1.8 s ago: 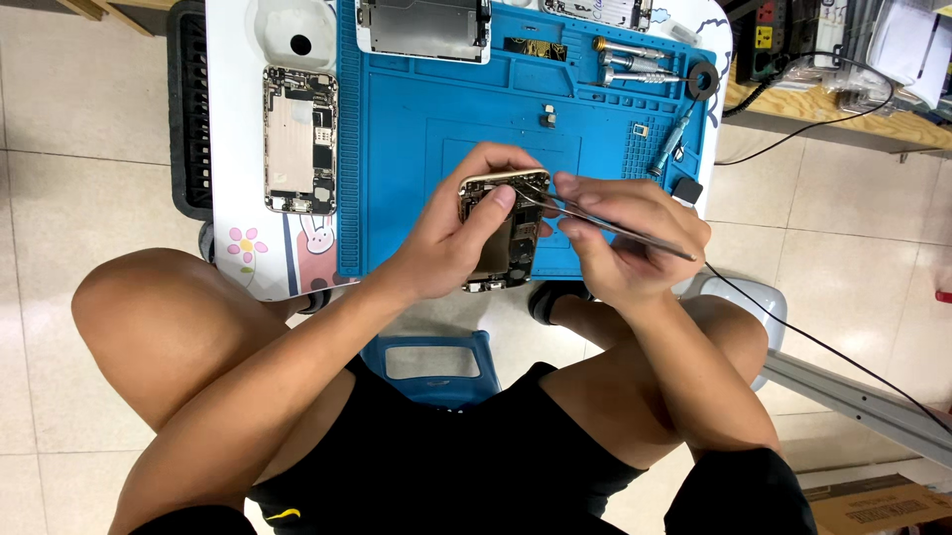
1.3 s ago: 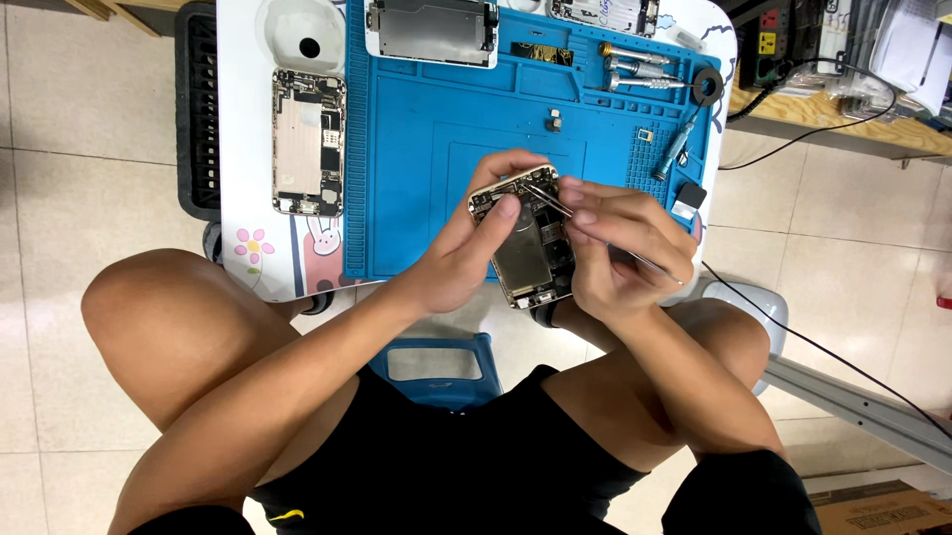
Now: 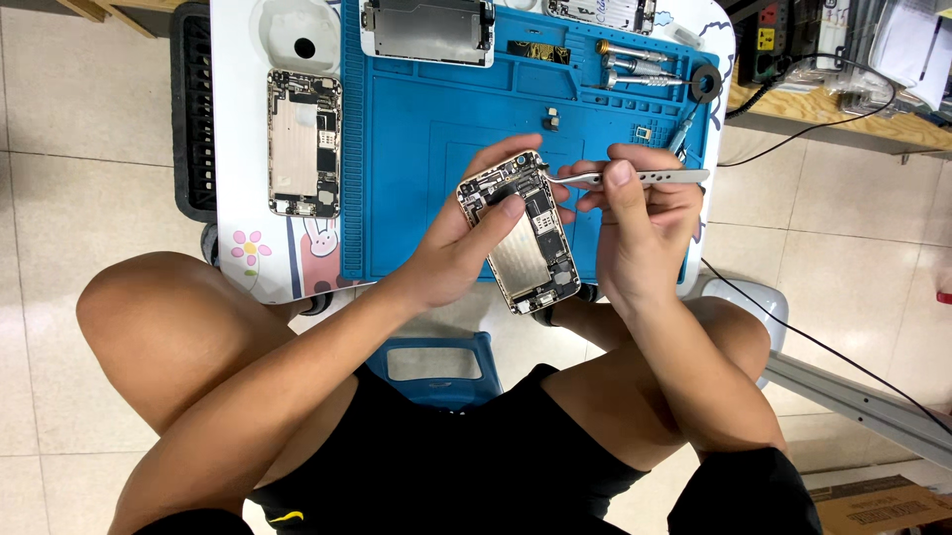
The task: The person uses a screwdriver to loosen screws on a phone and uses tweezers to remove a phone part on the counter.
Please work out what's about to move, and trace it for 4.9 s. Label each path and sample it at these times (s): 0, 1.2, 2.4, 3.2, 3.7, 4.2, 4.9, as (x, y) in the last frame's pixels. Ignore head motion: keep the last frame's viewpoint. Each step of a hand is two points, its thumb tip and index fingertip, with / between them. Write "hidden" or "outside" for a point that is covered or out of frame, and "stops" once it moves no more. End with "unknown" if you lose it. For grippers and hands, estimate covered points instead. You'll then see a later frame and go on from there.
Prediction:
opened gold phone chassis: (519, 233) (476, 220) stops
curved metal tweezers: (628, 178) (603, 159) (581, 146) stops
tiny metal phone part: hidden (546, 144) (527, 127) stops
left hand: (523, 209)/(542, 143) (491, 191)/(478, 159) (517, 146)/(516, 122) (515, 152)/(519, 122) (514, 149)/(514, 114) (506, 149)/(510, 133) (506, 148)/(511, 122)
right hand: (616, 164)/(610, 152) (592, 145)/(590, 135) (567, 129)/(566, 124) (563, 128)/(562, 123) (561, 127)/(559, 123) (563, 129)/(561, 125) (568, 128)/(561, 131)

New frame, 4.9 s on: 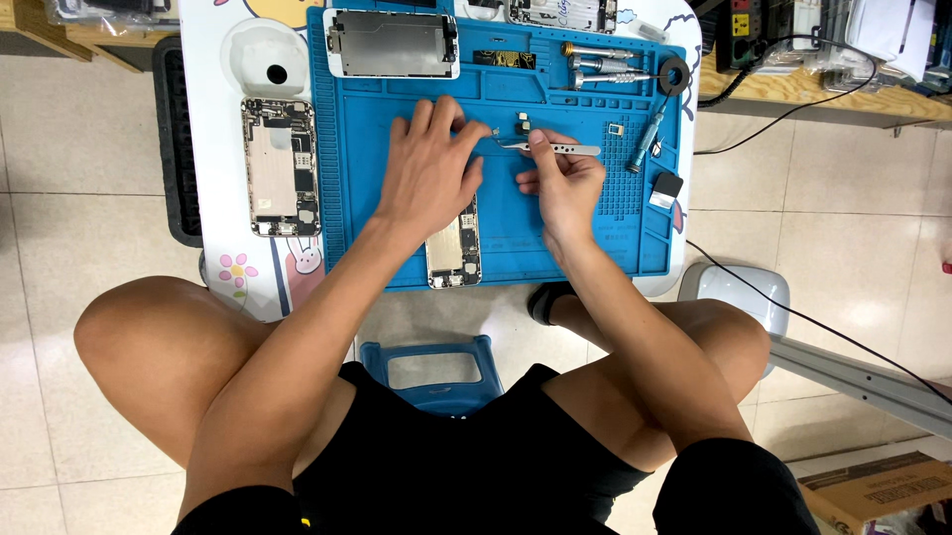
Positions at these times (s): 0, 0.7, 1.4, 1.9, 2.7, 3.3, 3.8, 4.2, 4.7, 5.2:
curved metal tweezers: (550, 149) (586, 148) (569, 141) (547, 140) (547, 140) (547, 138) (546, 138) (545, 130) (552, 134) (545, 150)
right hand: (536, 132)/(532, 136) (574, 127)/(558, 123) (538, 138)/(535, 123) (523, 134)/(516, 125) (523, 134)/(514, 126) (520, 130)/(512, 123) (519, 131)/(510, 125) (520, 123)/(510, 117) (527, 125)/(520, 117) (517, 142)/(514, 135)

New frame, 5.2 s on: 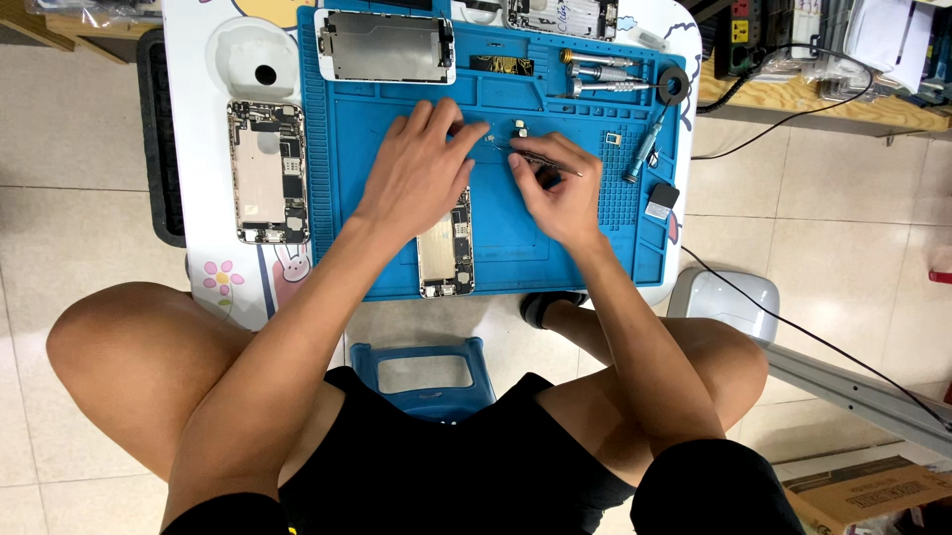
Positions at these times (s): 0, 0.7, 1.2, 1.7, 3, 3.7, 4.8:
curved metal tweezers: (541, 159) (532, 160) (523, 163) (520, 163) (528, 157) (526, 156) (534, 155)

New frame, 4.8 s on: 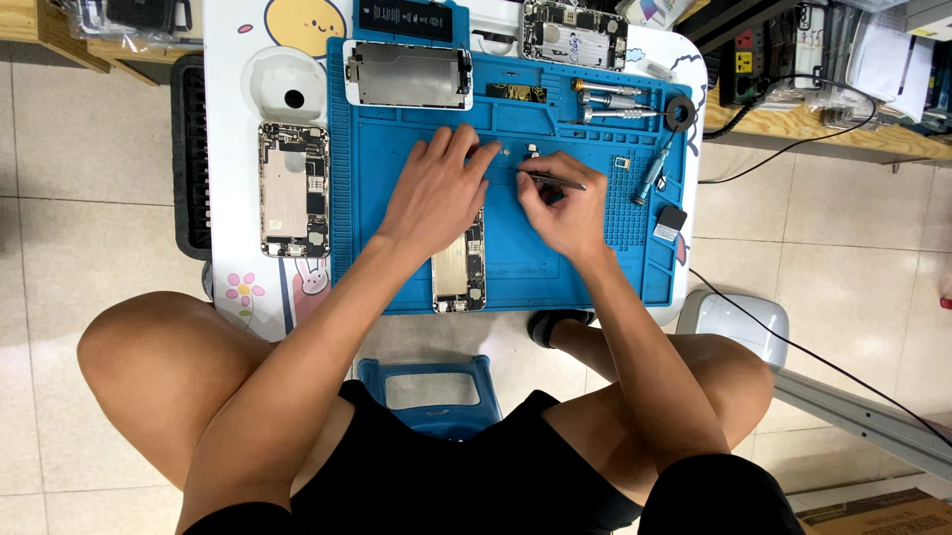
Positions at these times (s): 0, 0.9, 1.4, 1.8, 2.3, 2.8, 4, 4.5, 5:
curved metal tweezers: (546, 177) (541, 174) (540, 173) (540, 177) (539, 174) (538, 173) (588, 163) (618, 210) (560, 205)
left hand: (483, 175)/(493, 151) (483, 176)/(488, 156) (483, 180)/(487, 158) (482, 179)/(485, 159) (483, 179)/(489, 156) (482, 179)/(488, 158) (481, 185)/(486, 163) (451, 202)/(447, 196) (452, 198)/(445, 206)
right hand: (523, 165)/(516, 166) (520, 166)/(513, 167) (520, 163)/(510, 161) (515, 165)/(511, 166) (515, 164)/(509, 165) (518, 162)/(510, 162) (561, 145)/(555, 138) (583, 198)/(580, 188) (538, 191)/(534, 183)

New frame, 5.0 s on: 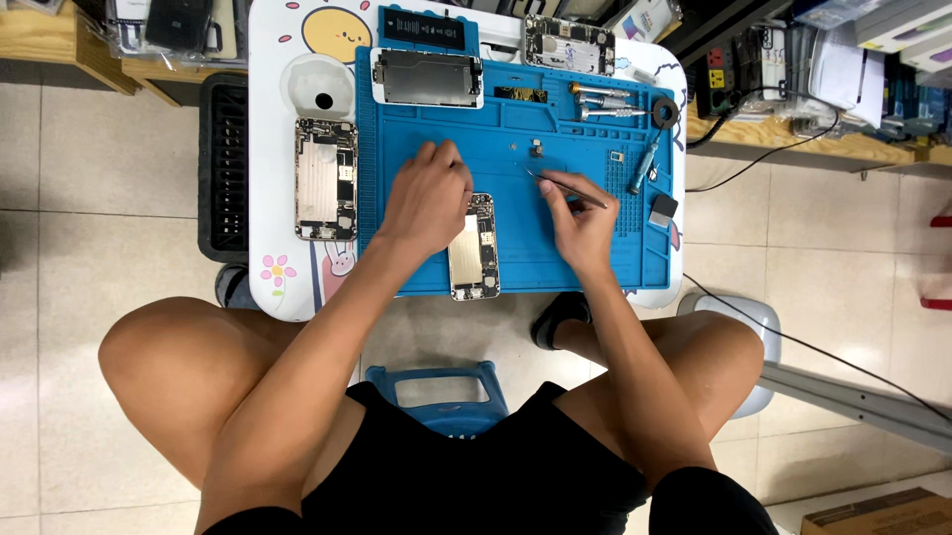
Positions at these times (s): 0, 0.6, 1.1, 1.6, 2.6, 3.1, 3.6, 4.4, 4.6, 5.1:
opened gold phone chassis: (473, 247) (483, 217) (483, 218) (482, 218) (483, 218) (490, 222) (523, 245) (490, 215) (478, 221) (477, 220)
curved metal tweezers: (567, 189) (567, 173) (564, 171) (563, 170) (558, 167) (574, 185) (614, 229) (620, 202) (617, 209) (609, 207)
left hand: (467, 190)/(461, 197) (486, 187)/(486, 152) (483, 189)/(494, 155) (483, 190)/(493, 158) (486, 190)/(496, 158) (495, 194)/(499, 162) (526, 206)/(530, 183) (488, 179)/(490, 161) (477, 186)/(477, 168) (475, 187)/(475, 170)
right hand: (546, 178)/(543, 170) (544, 165)/(537, 163) (538, 166)/(532, 162) (539, 163)/(532, 160) (537, 161)/(532, 156) (548, 173)/(543, 164) (584, 215)/(584, 200) (604, 188)/(601, 176) (617, 192)/(602, 181) (590, 210)/(591, 194)

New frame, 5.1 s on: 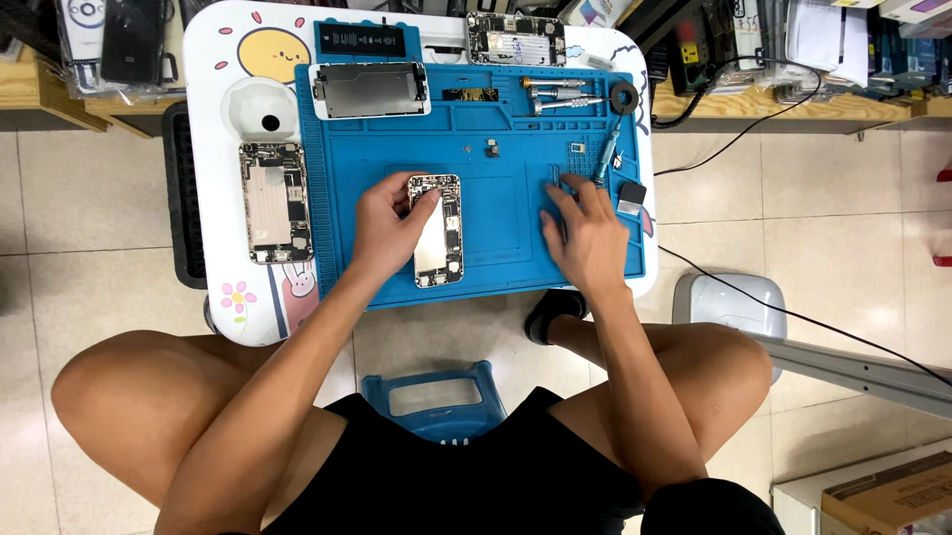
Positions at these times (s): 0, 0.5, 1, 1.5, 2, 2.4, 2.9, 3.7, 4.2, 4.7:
curved metal tweezers: (559, 207) (535, 202) stops
teal precision screwdriver: (608, 152) (608, 152) (608, 151) (615, 147) (631, 145) (632, 144) (631, 146) (523, 195) (517, 179) (472, 180)
left hand: (431, 197)/(431, 179) (433, 198)/(433, 179) (432, 201)/(430, 180) (429, 206)/(426, 182) (430, 203)/(427, 181) (431, 205)/(427, 184) (428, 204)/(426, 184) (435, 212)/(431, 184) (429, 204)/(422, 193) (416, 216)/(406, 197)
right hand: (549, 209)/(549, 192) (588, 173)/(590, 159) (600, 160)/(601, 143) (617, 160)/(629, 140) (629, 158)/(635, 141) (633, 150)/(646, 133) (633, 145)/(635, 144) (521, 190)/(526, 186) (511, 179)/(510, 172) (473, 183)/(469, 176)

